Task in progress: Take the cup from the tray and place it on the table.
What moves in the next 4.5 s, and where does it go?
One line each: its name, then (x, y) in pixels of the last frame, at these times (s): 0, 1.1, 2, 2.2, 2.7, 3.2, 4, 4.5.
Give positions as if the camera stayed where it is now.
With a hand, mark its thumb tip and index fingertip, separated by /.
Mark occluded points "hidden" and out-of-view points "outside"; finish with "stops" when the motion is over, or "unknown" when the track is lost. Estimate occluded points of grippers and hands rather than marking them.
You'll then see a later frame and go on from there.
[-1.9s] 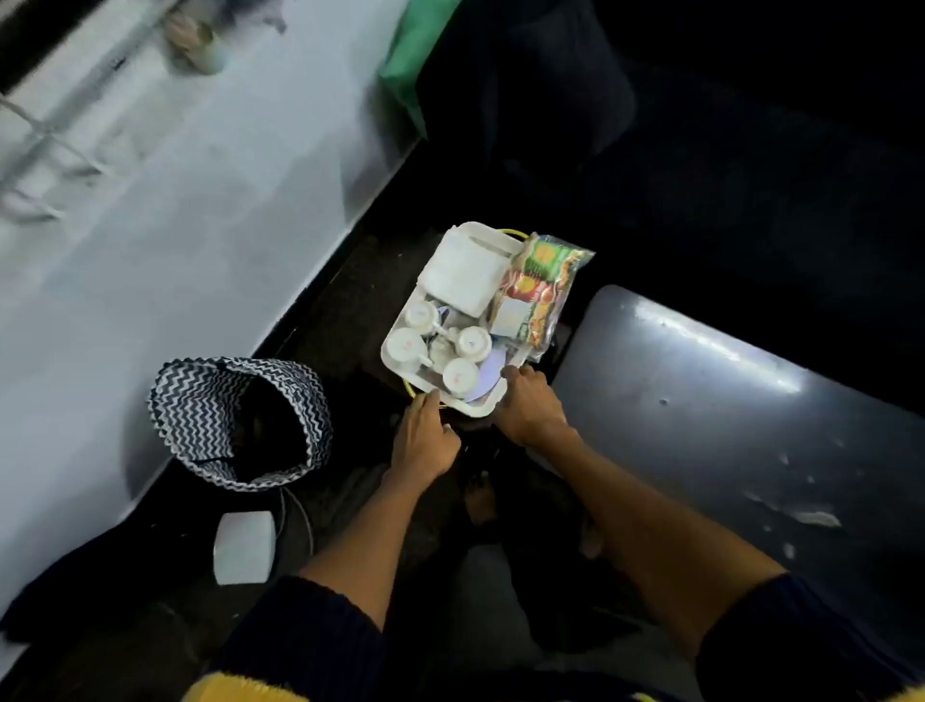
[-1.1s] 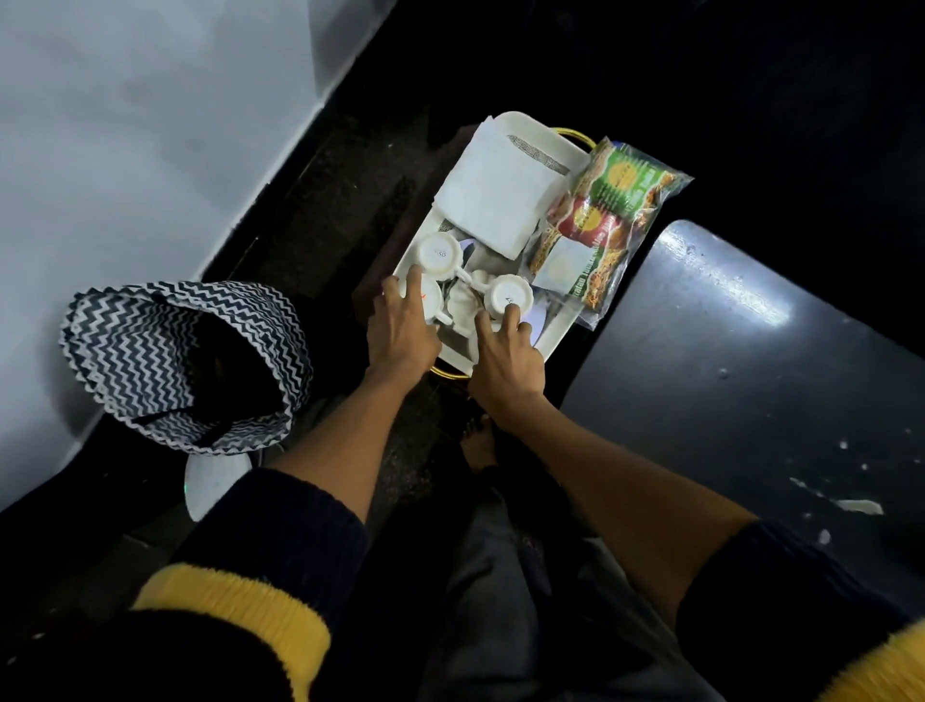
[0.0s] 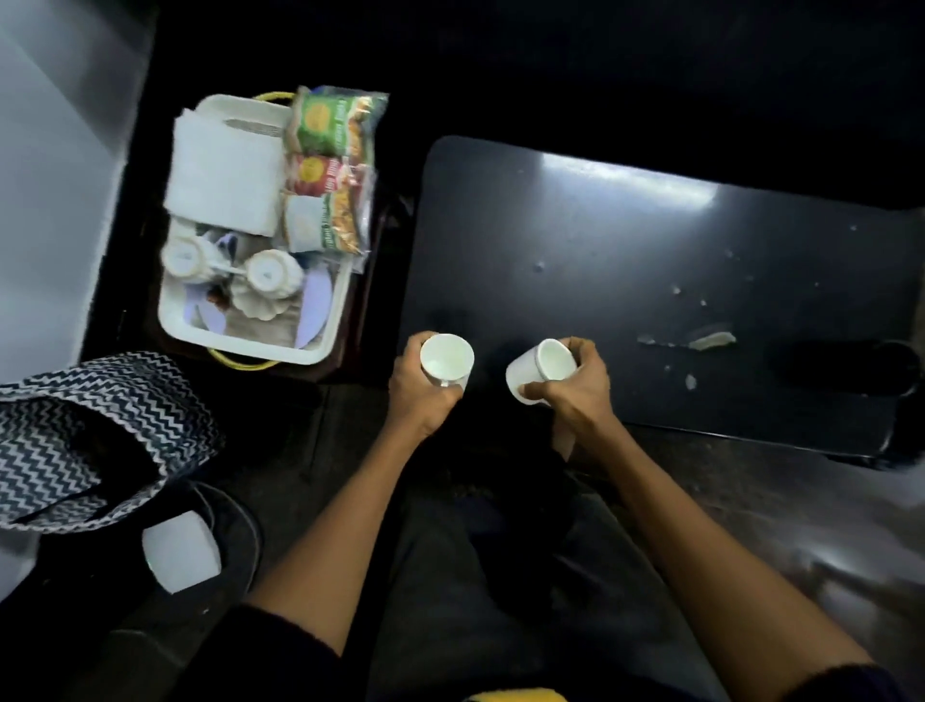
plain white mug: (447, 360) (574, 362) stops
plain white mug: (541, 371) (635, 369) (638, 376) stops
white ribbed teacup: (188, 259) (188, 259) (188, 259) (188, 259) (188, 259) (188, 259) (191, 256) (210, 281)
white ribbed teacup: (272, 274) (272, 274) (272, 274) (272, 274) (272, 274) (272, 274) (253, 272) (300, 285)
left hand: (466, 387)/(441, 341) (585, 387)/(567, 343) (574, 396)/(567, 341) (575, 396)/(567, 340) (560, 382)/(543, 317) (380, 318)/(374, 282) (212, 298)/(181, 236) (215, 283)/(198, 287)
right hand: (519, 389)/(554, 351) (614, 383)/(657, 358) (634, 400)/(652, 356) (633, 403)/(651, 357) (656, 363)/(665, 320) (417, 314)/(409, 266) (260, 315)/(247, 259) (282, 311)/(308, 269)

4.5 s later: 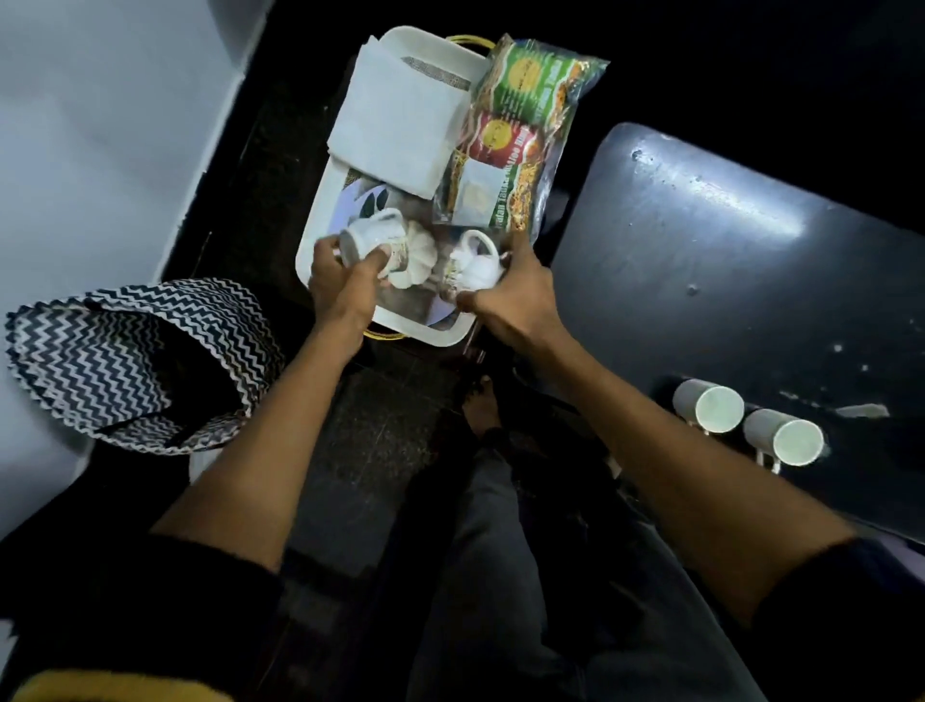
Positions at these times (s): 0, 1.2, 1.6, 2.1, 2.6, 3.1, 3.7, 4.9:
white ribbed teacup: (374, 240) (753, 346) (744, 349) (747, 353) (753, 348) (757, 347) (749, 353) (744, 356)
white ribbed teacup: (473, 266) (848, 382) (810, 374) (809, 381) (835, 386) (823, 380) (815, 379) (827, 388)
left hand: (384, 245)/(357, 244) (754, 378)/(747, 329) (728, 376)/(741, 333) (714, 363)/(760, 335) (729, 350)/(749, 315) (782, 345)/(722, 322) (745, 344)/(747, 316) (763, 381)/(737, 341)
right hand: (460, 295)/(490, 252) (842, 388)/(868, 365) (797, 386)/(846, 363) (810, 409)/(818, 365) (843, 408)/(855, 358) (815, 385)/(844, 374) (795, 401)/(822, 360) (807, 406)/(832, 380)

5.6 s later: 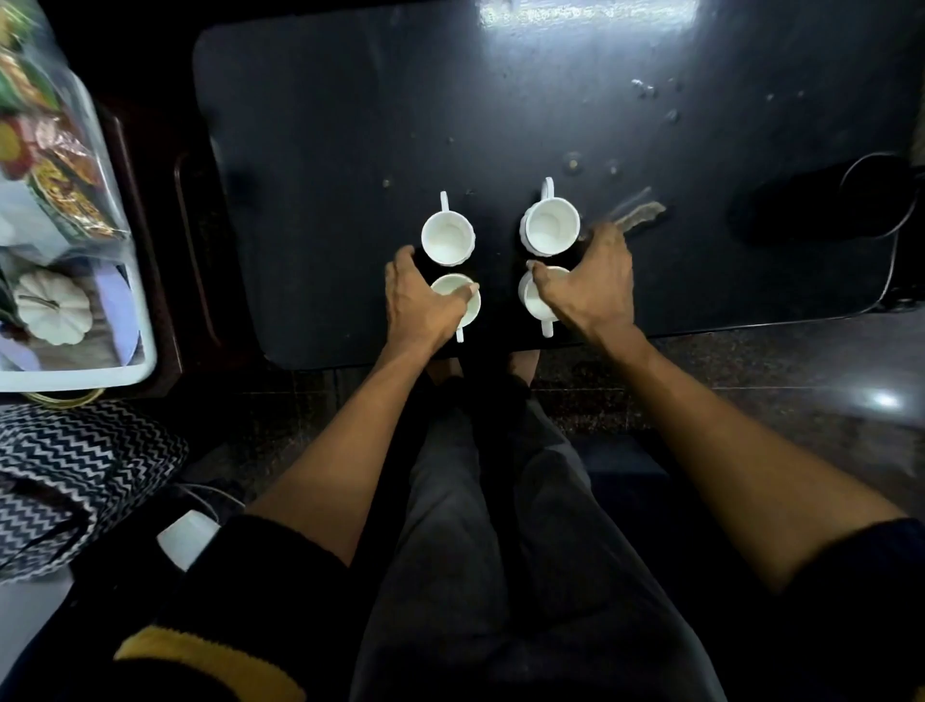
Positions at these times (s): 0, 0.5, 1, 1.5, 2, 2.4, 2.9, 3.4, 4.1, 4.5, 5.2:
left hand: (473, 285)/(413, 250) (481, 321)/(437, 280) (491, 329)/(433, 279) (479, 254)/(415, 208) (471, 254)/(431, 226) (476, 258)/(420, 216) (480, 345)/(440, 275) (468, 340)/(441, 282) stops
right hand: (530, 263)/(580, 244) (530, 317)/(572, 281) (525, 308)/(577, 282) (527, 240)/(578, 188) (536, 241)/(576, 217) (533, 248)/(586, 229) (529, 324)/(580, 288) (526, 326)/(581, 288) (543, 252)/(577, 210) (526, 328)/(574, 293) (526, 329)/(575, 292)

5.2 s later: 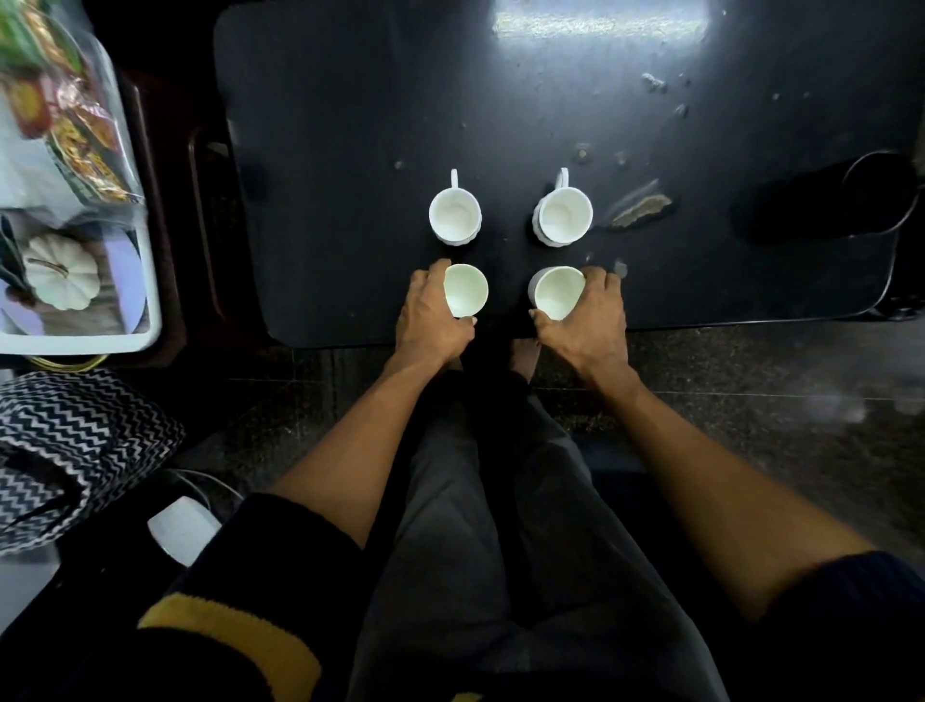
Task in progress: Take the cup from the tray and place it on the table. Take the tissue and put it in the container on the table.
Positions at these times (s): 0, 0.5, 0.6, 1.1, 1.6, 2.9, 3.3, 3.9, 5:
stack of white tissues: hidden outside outside outside outside (11, 283) (319, 230) (868, 181) outside
left hand: (474, 322)/(447, 264) (446, 312)/(419, 267) (422, 306)/(398, 265) (146, 292)/(122, 259) outside outside (282, 244)/(270, 231) (840, 176)/(832, 184) (885, 176)/(875, 154)
right hand: (531, 313)/(580, 280) (491, 284)/(501, 251) (451, 278)/(454, 244) (161, 255)/(149, 219) outside outside/(17, 210) (369, 222)/(367, 202) (921, 194)/(914, 187) outside

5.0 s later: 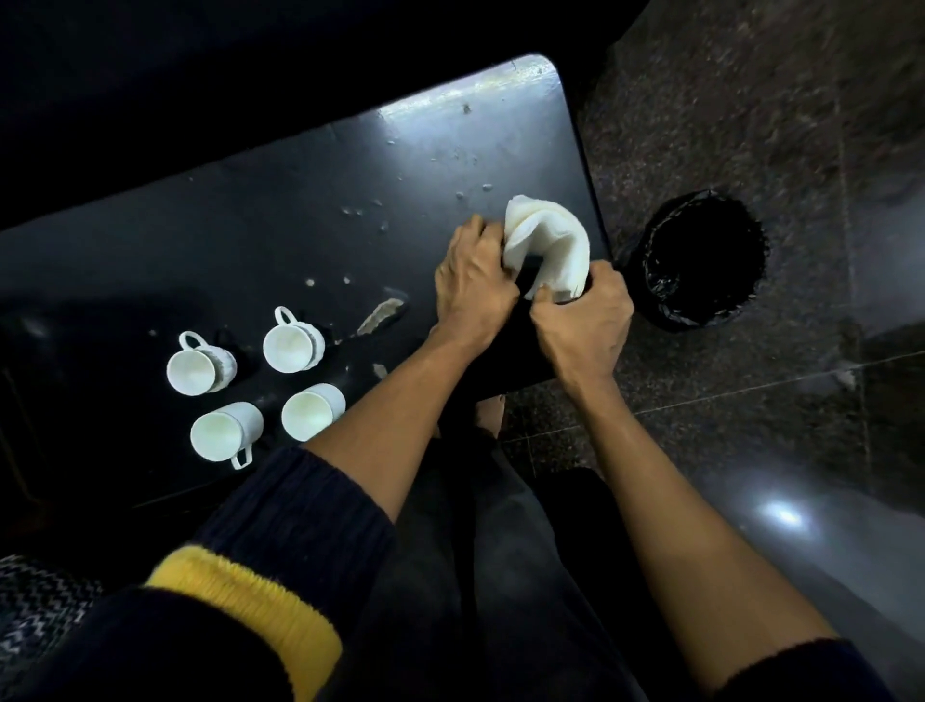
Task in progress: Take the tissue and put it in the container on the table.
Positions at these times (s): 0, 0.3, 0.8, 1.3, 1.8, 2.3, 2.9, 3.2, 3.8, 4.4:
stack of white tissues: (549, 243) (553, 257) (552, 266) (549, 263) (423, 287) (362, 341) (358, 323) stops
black cylindrical container: (529, 282) (529, 282) (529, 282) (529, 282) (370, 325) (305, 380) (329, 351) (338, 343) (347, 329) (347, 329)
left hand: (508, 266)/(499, 247) (518, 250)/(511, 256) (524, 245)/(521, 250) (493, 316)/(493, 273) (407, 353)/(396, 300) (360, 407)/(337, 356) (352, 395)/(333, 342) (355, 389)/(336, 337) (317, 426)/(324, 392) outside
right hand: (547, 281)/(574, 281) (570, 274)/(585, 267) (558, 280)/(579, 262) (581, 303)/(592, 256) (411, 322)/(434, 284) (359, 377)/(368, 321) (359, 359)/(366, 309) (358, 353)/(369, 306) (334, 416)/(341, 402) outside

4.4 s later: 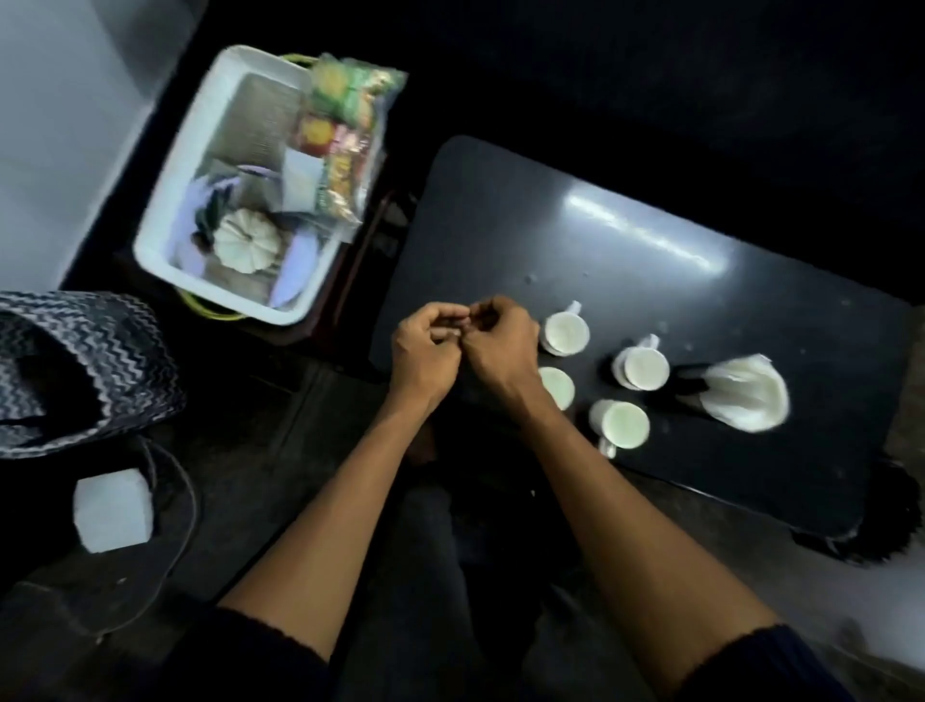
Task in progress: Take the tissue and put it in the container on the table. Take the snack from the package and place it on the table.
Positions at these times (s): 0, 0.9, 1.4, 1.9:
clear zip bag of snacks: (337, 142) (300, 129) (407, 211) (468, 237)
green and red snack packets: (341, 110) (289, 93) (435, 165) (474, 194)
left hand: (450, 345)/(469, 319) (332, 244)/(289, 194) (386, 280)/(379, 275) (434, 299)/(438, 289)
right hand: (465, 330)/(466, 320) (322, 191)/(332, 203) (429, 222)/(428, 235) (487, 286)/(494, 291)

